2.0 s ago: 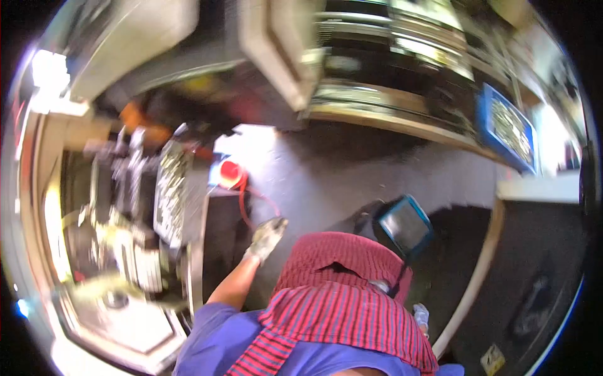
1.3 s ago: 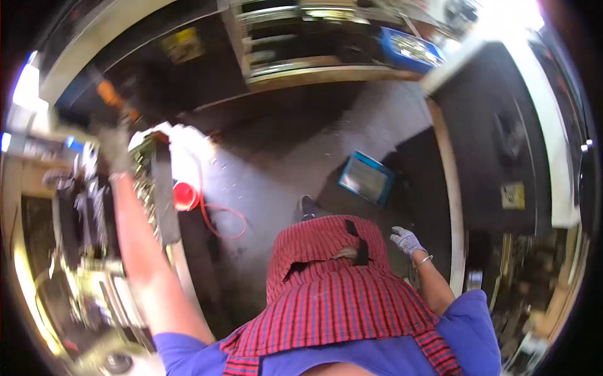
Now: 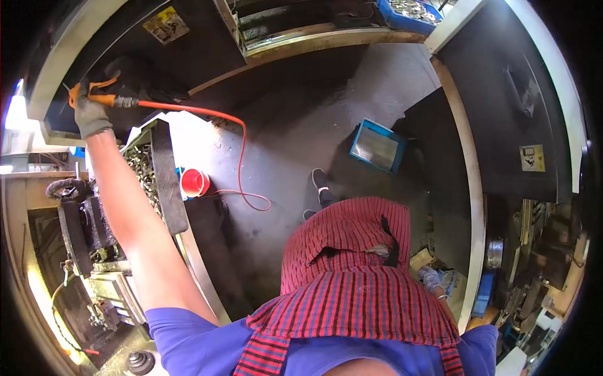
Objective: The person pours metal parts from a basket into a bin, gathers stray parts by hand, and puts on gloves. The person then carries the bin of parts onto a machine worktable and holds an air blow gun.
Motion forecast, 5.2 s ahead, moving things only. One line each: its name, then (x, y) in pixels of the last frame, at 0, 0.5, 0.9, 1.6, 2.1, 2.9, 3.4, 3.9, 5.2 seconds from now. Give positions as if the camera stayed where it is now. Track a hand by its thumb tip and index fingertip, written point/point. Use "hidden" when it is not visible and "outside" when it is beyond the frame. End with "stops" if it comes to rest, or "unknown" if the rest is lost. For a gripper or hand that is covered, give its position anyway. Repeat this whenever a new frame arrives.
orange air blow gun with red hose: (83, 96) (143, 179) (253, 247) (279, 241) (312, 247) (377, 329) (383, 329) (386, 355) (396, 317)
left hand: (83, 81)/(88, 80) (161, 173)/(159, 167) (256, 242)/(256, 250) (282, 242)/(273, 242) (318, 252)/(308, 247) (374, 333)/(377, 323) (381, 332)/(386, 324) (382, 357)/(388, 351) (393, 317)/(395, 313)
right hand: (419, 272)/(418, 270) (421, 262)/(422, 257) (427, 256)/(428, 251) (422, 270)/(423, 267) (415, 303)/(416, 301) (315, 361)/(313, 359) (297, 346)/(293, 342) (306, 343)/(303, 340) (374, 321)/(375, 323)

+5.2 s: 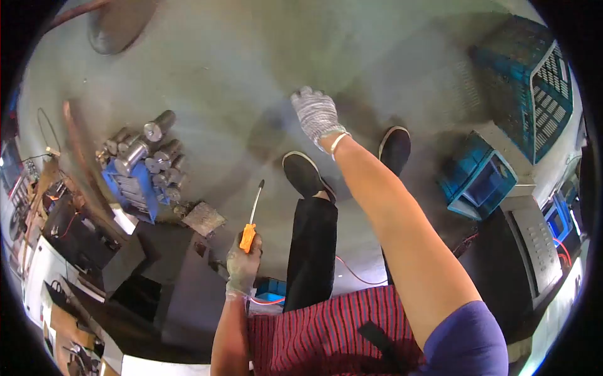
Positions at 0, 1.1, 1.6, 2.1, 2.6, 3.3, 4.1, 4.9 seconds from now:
orange air blow gun with red hose: (248, 238) (397, 273) (273, 311) (334, 353) (357, 362) (371, 362) (335, 356) (391, 374)
left hand: (259, 238)/(253, 232) (398, 287)/(382, 271) (281, 315)/(280, 312) (337, 355)/(344, 352) (356, 364)/(362, 361) (368, 363)/(371, 360) (333, 359)/(340, 354) (383, 375)/(388, 372)
right hand: (302, 112)/(297, 92) (453, 250)/(452, 247) (451, 296)/(452, 293) (445, 349)/(445, 349) (343, 375)/(345, 375) (290, 340)/(288, 338) (276, 369)/(275, 367) (251, 346)/(249, 344)

